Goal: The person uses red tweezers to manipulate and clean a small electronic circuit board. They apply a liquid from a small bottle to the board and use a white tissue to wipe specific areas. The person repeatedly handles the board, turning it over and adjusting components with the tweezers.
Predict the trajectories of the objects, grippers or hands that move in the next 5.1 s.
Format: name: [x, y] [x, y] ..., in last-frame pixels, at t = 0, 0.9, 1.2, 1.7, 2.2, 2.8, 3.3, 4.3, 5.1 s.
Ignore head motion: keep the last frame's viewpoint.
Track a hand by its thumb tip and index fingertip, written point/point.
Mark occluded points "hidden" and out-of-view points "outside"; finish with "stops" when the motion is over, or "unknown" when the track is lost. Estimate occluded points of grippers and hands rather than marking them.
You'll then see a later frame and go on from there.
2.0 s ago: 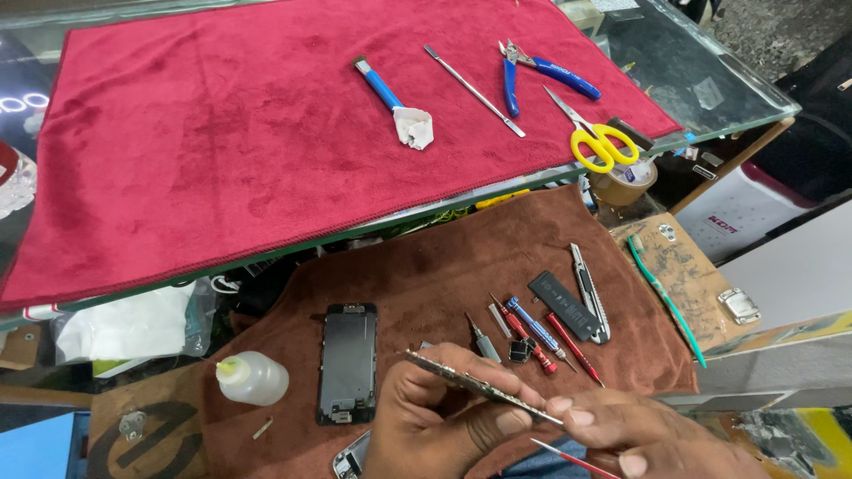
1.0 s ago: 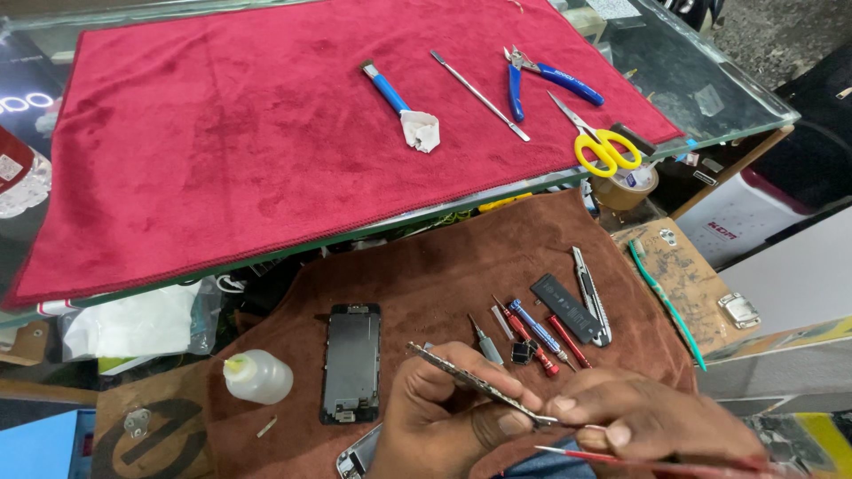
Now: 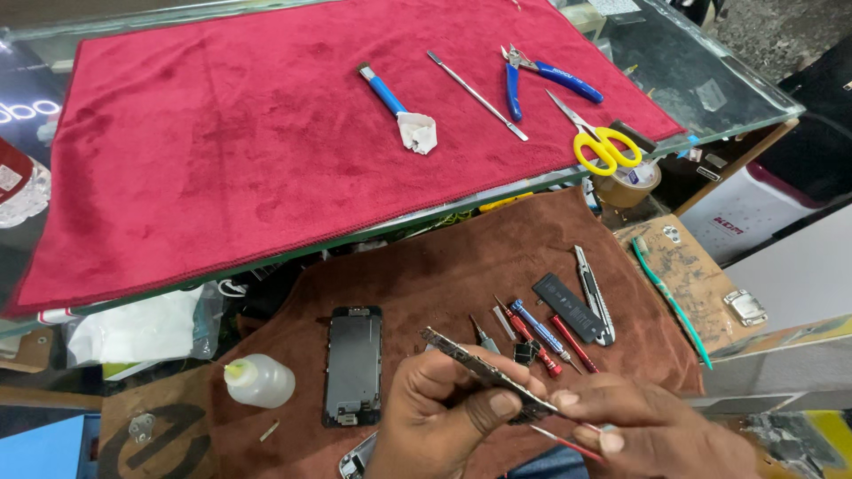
red tweezers: [586, 450] [698, 412] [576, 455] [675, 460] [682, 461] [677, 469] [595, 457] [636, 459] [646, 460]
left hand: [516, 400]/[524, 381] [512, 400]/[515, 386] [520, 399]/[520, 386] [519, 402]/[519, 394] [518, 410]/[517, 400] [510, 416]/[511, 404] [487, 402]/[495, 376] [504, 400]/[504, 371] [505, 396]/[511, 368]
right hand: [573, 463]/[586, 432] [600, 418]/[614, 401] [597, 455]/[589, 420] [613, 440]/[621, 422] [616, 467]/[598, 447] [644, 463]/[600, 451] outside/[602, 467] [630, 464]/[614, 440] [639, 456]/[614, 427]

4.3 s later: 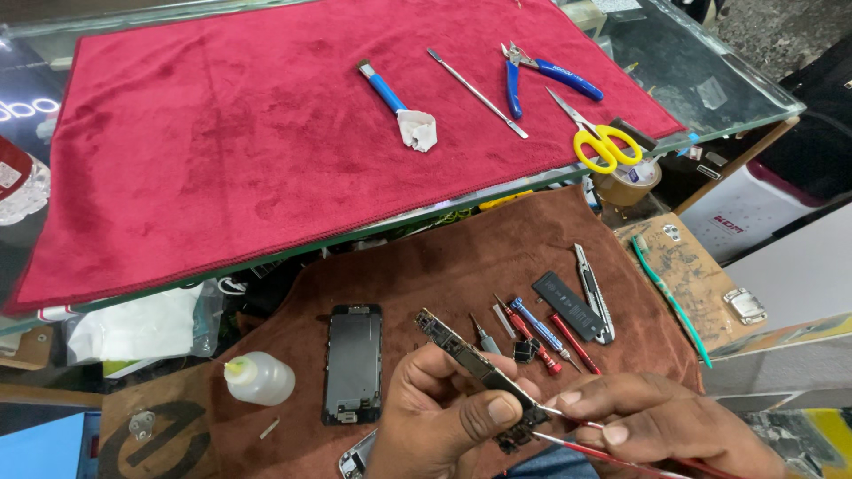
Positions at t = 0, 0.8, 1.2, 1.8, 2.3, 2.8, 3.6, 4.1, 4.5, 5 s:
phone circuit board: [485, 374] [489, 367] [502, 368] [504, 368] [505, 365] [497, 365] [497, 362] [502, 357] [468, 361] [464, 348]
red tweezers: [639, 460] [650, 462] [681, 410] [663, 354] [659, 365] [670, 371] [651, 350] [666, 356] [659, 356] [652, 356]
left hand: [505, 401]/[505, 372] [507, 397]/[513, 369] [510, 384]/[521, 368] [512, 366]/[529, 365] [509, 368]/[529, 372] [510, 373]/[522, 370] [507, 363]/[513, 363] [514, 380]/[521, 366] [498, 366]/[492, 359] [486, 353]/[488, 339]
right hand: [632, 465]/[616, 441] [642, 457]/[617, 428] [593, 414]/[602, 392] [588, 388]/[592, 362] [591, 390]/[597, 364] [592, 400]/[590, 380] [583, 376]/[585, 359] [595, 393]/[603, 373] [616, 350]/[599, 346] [592, 360]/[594, 346]

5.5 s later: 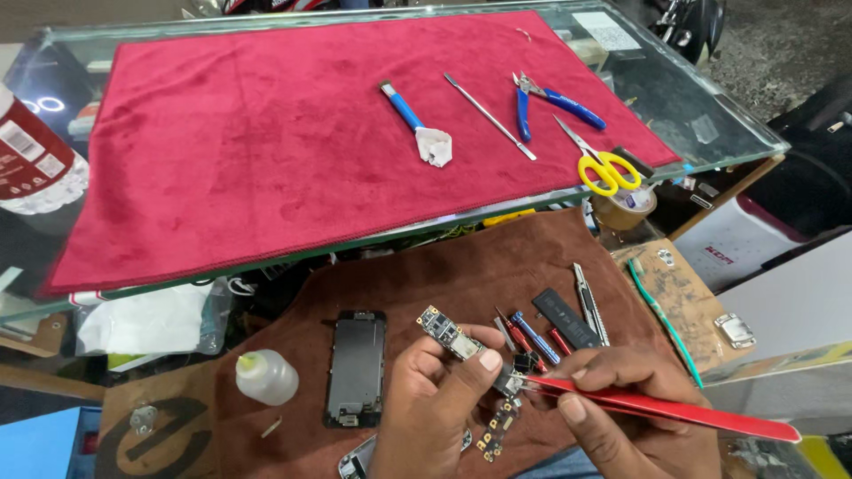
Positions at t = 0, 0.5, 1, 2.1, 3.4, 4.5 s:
red tweezers: [659, 407] [647, 424] [649, 449] [662, 436] [656, 453] [596, 451]
left hand: [492, 354]/[498, 340] [499, 368]/[501, 353] [500, 365]/[517, 352] [504, 368]/[517, 354] [500, 362]/[519, 351] [496, 362]/[521, 357]
right hand: [572, 403]/[584, 378] [550, 420]/[560, 406] [583, 433]/[586, 417] [563, 426]/[579, 413] [594, 434]/[615, 421] [572, 458]/[588, 434]

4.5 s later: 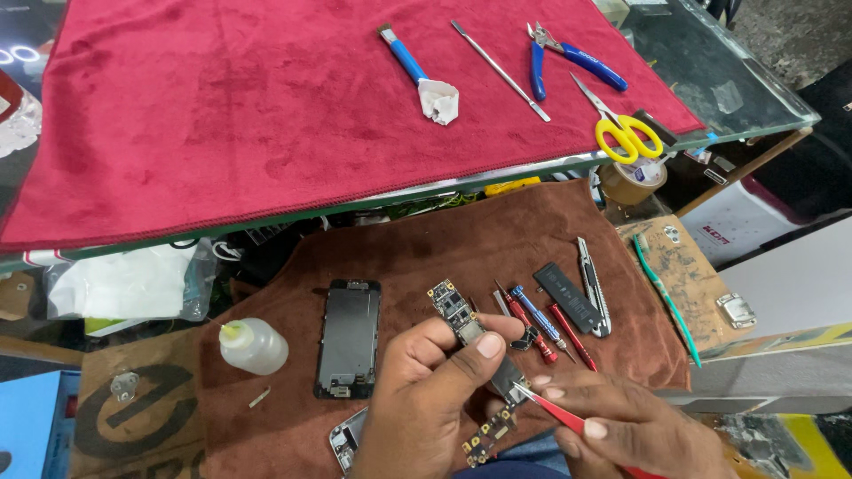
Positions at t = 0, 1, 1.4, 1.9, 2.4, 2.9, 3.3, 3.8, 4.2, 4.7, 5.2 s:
red tweezers: [592, 434] [612, 433] [619, 435] [644, 435] [588, 433] [621, 434] [596, 436] [558, 425] [566, 426] [601, 432] [599, 431]
left hand: [492, 338]/[519, 333] [499, 348]/[527, 344] [498, 348]/[524, 345] [508, 345]/[524, 339] [497, 338]/[521, 337] [503, 340]/[526, 333] [509, 349]/[526, 340] [492, 339]/[518, 340] [497, 337]/[519, 336] [502, 339]/[519, 337] [503, 342]/[518, 340]
right hand: [565, 439]/[586, 417] [585, 440]/[596, 416] [590, 433]/[602, 407] [562, 411]/[585, 401] [557, 439]/[578, 413] [580, 424]/[584, 409] [550, 420]/[569, 420] [557, 446]/[576, 428] [572, 461]/[566, 428] [579, 436]/[588, 417] [559, 427]/[566, 411]

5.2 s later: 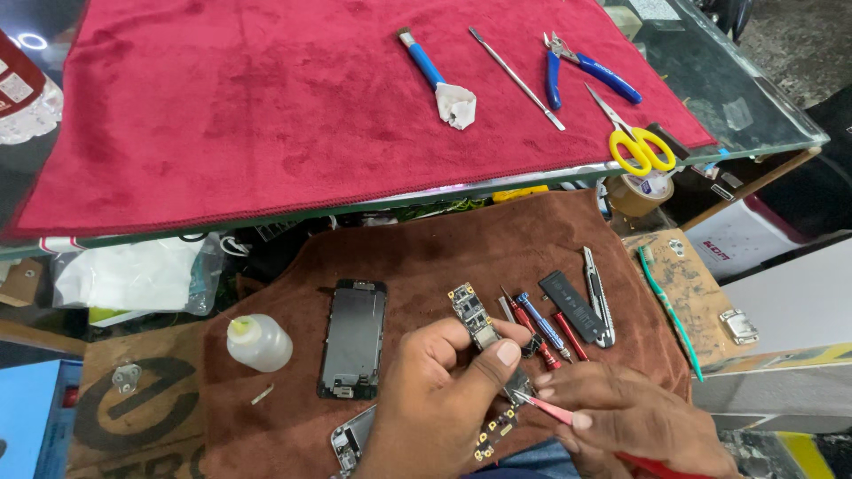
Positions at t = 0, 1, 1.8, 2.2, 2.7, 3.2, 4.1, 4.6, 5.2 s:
phone circuit board: [491, 349] [502, 359] [509, 363] [508, 363] [515, 375] [513, 364] [516, 377] [523, 363] [504, 354]
red tweezers: [606, 436] [627, 448] [649, 444] [648, 446] [667, 439] [663, 430] [658, 421] [674, 405] [696, 450]
left hand: [513, 345]/[527, 344] [521, 363]/[541, 362] [526, 355]/[544, 363] [527, 360]/[548, 368] [531, 376]/[553, 380] [525, 360]/[544, 368] [532, 376]/[550, 384] [540, 368]/[556, 368] [529, 375]/[537, 364]
right hand: [565, 432]/[574, 416] [575, 433]/[581, 422] [592, 434]/[608, 414] [589, 451]/[600, 428] [587, 446]/[595, 418] [596, 436]/[595, 406] [595, 435]/[599, 406] [604, 426]/[612, 402] [677, 437]/[694, 402]

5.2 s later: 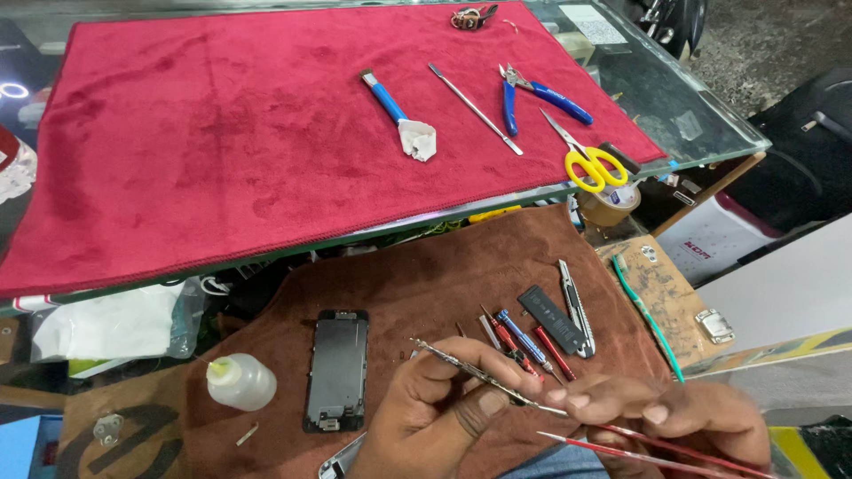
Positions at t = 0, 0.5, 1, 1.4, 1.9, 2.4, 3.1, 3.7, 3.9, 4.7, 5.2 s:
phone circuit board: [475, 374] [479, 374] [480, 380] [477, 392] [462, 359] [455, 355] [478, 407] [481, 422] [484, 432] [476, 437] [445, 344]
red tweezers: [659, 452] [642, 457] [568, 458] [567, 460] [617, 432] [547, 419] [572, 420] [564, 428] [553, 428] [596, 398] [615, 385]
left hand: [500, 393]/[506, 381] [508, 401]/[513, 384] [503, 405]/[502, 385] [505, 412]/[491, 389] [478, 378]/[484, 349] [482, 369]/[479, 351] [520, 406]/[501, 402] [525, 417]/[506, 410] [527, 426]/[513, 420] [523, 446]/[508, 425] [457, 347]/[457, 314]
right hand: [642, 441]/[653, 406] [625, 465]/[637, 448] outside/[608, 468] [599, 472]/[594, 441] [585, 412]/[591, 392] [561, 396]/[582, 370] [549, 406]/[573, 403] [547, 419]/[572, 407] [557, 427]/[578, 408] [592, 464]/[589, 429] [621, 406]/[610, 345]

